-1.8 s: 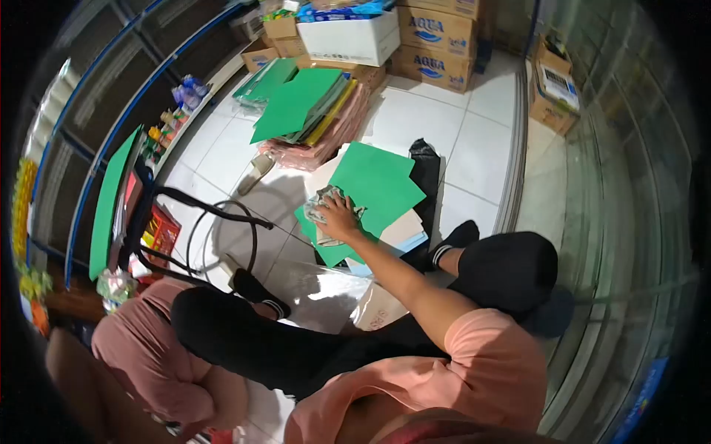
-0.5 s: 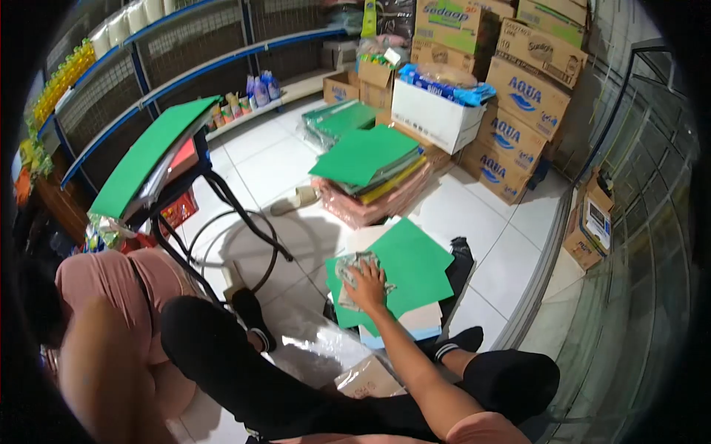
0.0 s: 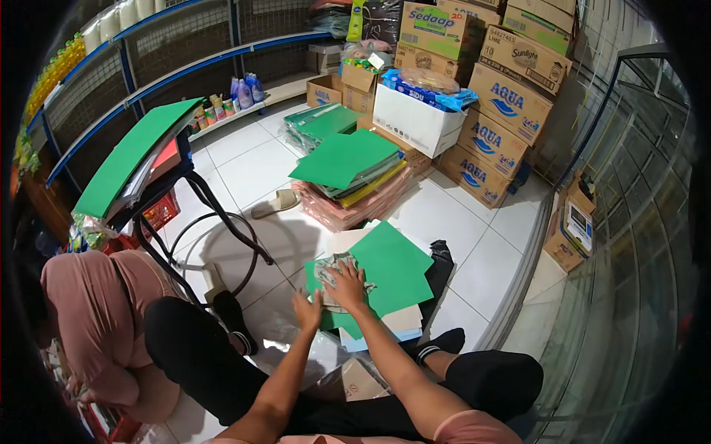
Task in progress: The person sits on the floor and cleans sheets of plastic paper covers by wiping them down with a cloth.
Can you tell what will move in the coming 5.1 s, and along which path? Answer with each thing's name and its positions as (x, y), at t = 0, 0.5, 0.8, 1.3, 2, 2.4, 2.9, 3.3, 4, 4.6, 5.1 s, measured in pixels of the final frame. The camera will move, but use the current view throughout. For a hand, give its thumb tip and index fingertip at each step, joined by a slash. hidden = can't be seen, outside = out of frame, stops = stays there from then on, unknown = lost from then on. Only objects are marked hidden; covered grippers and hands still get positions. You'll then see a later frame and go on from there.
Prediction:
crumpled grey cloth: (337, 276) (364, 263) (389, 265) (374, 262) (344, 273) (349, 272) (348, 273) (338, 276) (382, 267) (392, 255) (308, 289)
green plastic cover sheet: (358, 289) (353, 288) (353, 287) (351, 285) (348, 286) (351, 286) (333, 269) (334, 267) (345, 283) (343, 282) (351, 288)
left hand: (318, 293)/(301, 288) (324, 303)/(307, 293) (322, 301)/(306, 293) (313, 296)/(303, 294) (306, 292)/(308, 287) (306, 284)/(318, 289) (296, 287)/(307, 284) (303, 286)/(311, 282) (312, 295)/(312, 287) (313, 298)/(313, 287) (309, 283)/(319, 280)
right hand: (323, 283)/(328, 269) (353, 268)/(356, 255) (377, 265)/(385, 253) (362, 265)/(367, 251) (335, 277)/(338, 262) (337, 279)/(341, 264) (338, 279)/(342, 264) (326, 282)/(331, 268) (368, 269)/(375, 256) (379, 255)/(387, 244) (300, 286)/(300, 276)

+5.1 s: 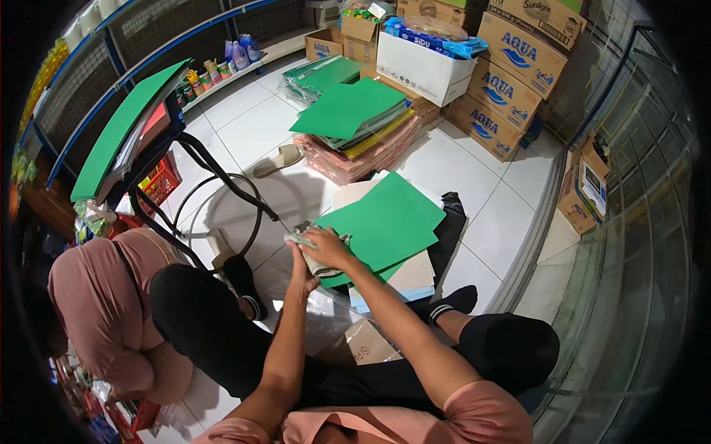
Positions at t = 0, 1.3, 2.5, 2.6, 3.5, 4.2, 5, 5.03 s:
crumpled grey cloth: (314, 246) (395, 219) (339, 232) (332, 232) (357, 219) (348, 222) (306, 242) (305, 242)
green plastic cover sheet: (360, 243) (343, 233) (342, 232) (341, 232) (344, 243) (343, 243) (351, 238) (350, 238)
left hand: (315, 240)/(326, 236) (293, 238)/(309, 234) (306, 248)/(316, 248) (306, 248)/(314, 249) (311, 253)/(313, 247) (313, 258)/(314, 252) (292, 238)/(319, 236) (290, 238)/(318, 235)
right hand: (306, 244)/(306, 234) (378, 220)/(387, 208) (327, 239)/(330, 225) (320, 238)/(324, 225) (344, 223)/(348, 210) (335, 229)/(338, 213) (299, 248)/(300, 234) (298, 249)/(300, 234)

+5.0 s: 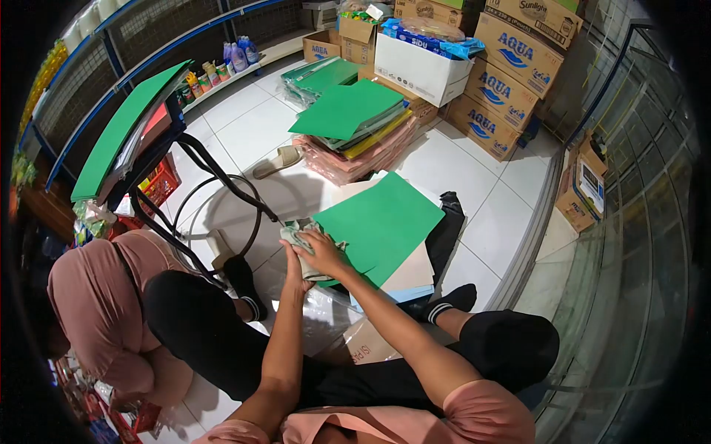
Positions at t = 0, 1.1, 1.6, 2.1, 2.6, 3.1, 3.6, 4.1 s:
crumpled grey cloth: (304, 242) (310, 243) (372, 223) (329, 235) (385, 220) (352, 224) (355, 225) (395, 206)
green plastic cover sheet: (350, 238) (339, 222) (345, 234) (347, 235) (345, 237) (346, 244) stops
left hand: (290, 238)/(317, 235) (291, 236)/(312, 230) (311, 248)/(321, 252) (311, 240)/(325, 239) (308, 247)/(316, 248) (312, 251)/(319, 252) (312, 255)/(309, 246) (311, 256)/(308, 246)
right hand: (298, 248)/(300, 234) (301, 251)/(303, 237) (359, 225)/(367, 212) (319, 241)/(322, 226) (371, 221)/(381, 208) (339, 229)/(344, 214) (341, 232)/(345, 214) (382, 206)/(390, 193)

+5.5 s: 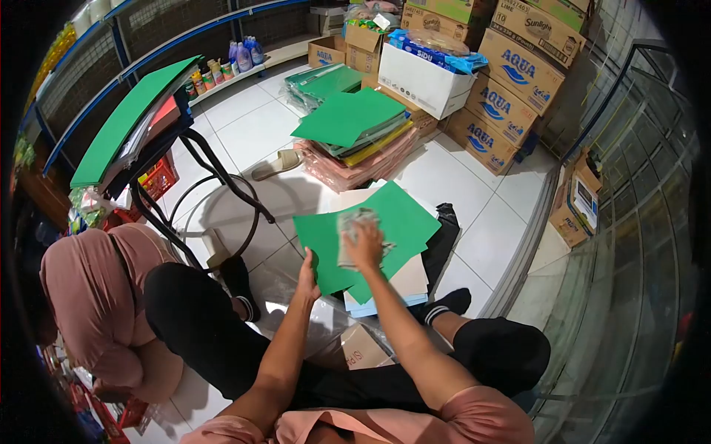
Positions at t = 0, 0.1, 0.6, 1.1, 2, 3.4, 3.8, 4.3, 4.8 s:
crumpled grey cloth: (358, 233) (328, 240) (369, 237) (320, 258) (319, 250) (404, 236) (316, 256) (324, 234) (422, 235)
green plastic cover sheet: (350, 246) (348, 242) (345, 245) (350, 240) (347, 243) (344, 247) (348, 243) (363, 251) (364, 241)
left hand: (310, 249)/(328, 248) (305, 246)/(327, 243) (302, 247)/(317, 248) (300, 244)/(325, 235) (304, 242)/(325, 238) (309, 252)/(320, 255) (289, 243)/(318, 236) (311, 242)/(330, 241) (319, 237)/(322, 231)
right hand: (345, 235)/(353, 223) (318, 246)/(322, 233) (356, 245)/(363, 228) (309, 267)/(314, 250) (306, 260)/(310, 243) (388, 237)/(402, 223) (306, 263)/(311, 246) (311, 240)/(315, 227) (415, 237)/(422, 222)

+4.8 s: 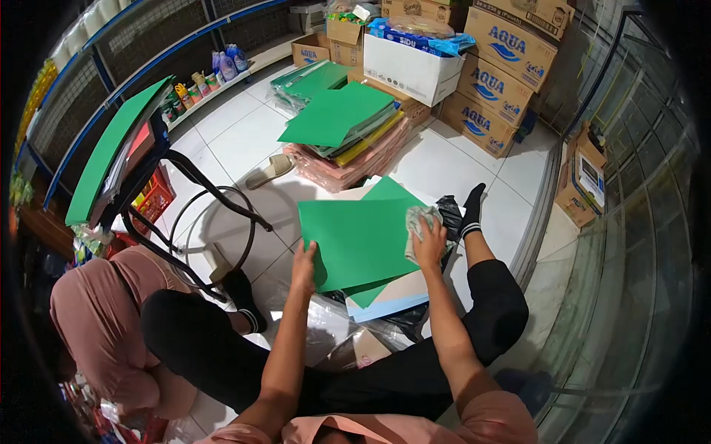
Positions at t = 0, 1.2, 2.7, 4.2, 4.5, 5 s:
crumpled grey cloth: (422, 230) (378, 241) (406, 246) (337, 262) (397, 237) (376, 249)
green plastic cover sheet: (361, 243) (359, 254) (358, 253) (354, 255) (357, 251) (359, 249)
left hand: (313, 244)/(316, 238) (313, 252)/(333, 246) (313, 261)/(326, 260) (308, 253)/(329, 249) (314, 259)/(329, 258) (320, 256)/(334, 259)
right hand: (415, 233)/(421, 217) (366, 248)/(372, 230) (394, 250)/(407, 234) (327, 275)/(330, 256) (384, 243)/(393, 226) (362, 258)/(371, 241)

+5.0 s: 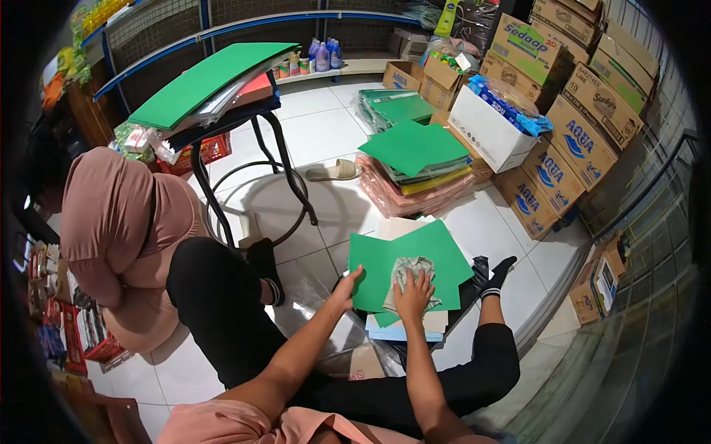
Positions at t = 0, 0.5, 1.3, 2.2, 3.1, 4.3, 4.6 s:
crumpled grey cloth: (411, 280) (413, 279) (415, 279) (447, 280) (440, 259) (382, 277) (397, 263)
left hand: (360, 266)/(370, 274) (365, 275)/(374, 282) (366, 273)/(376, 282) (366, 272)/(377, 280) (360, 264)/(375, 275) (358, 251)/(376, 258) (362, 257)/(369, 266)

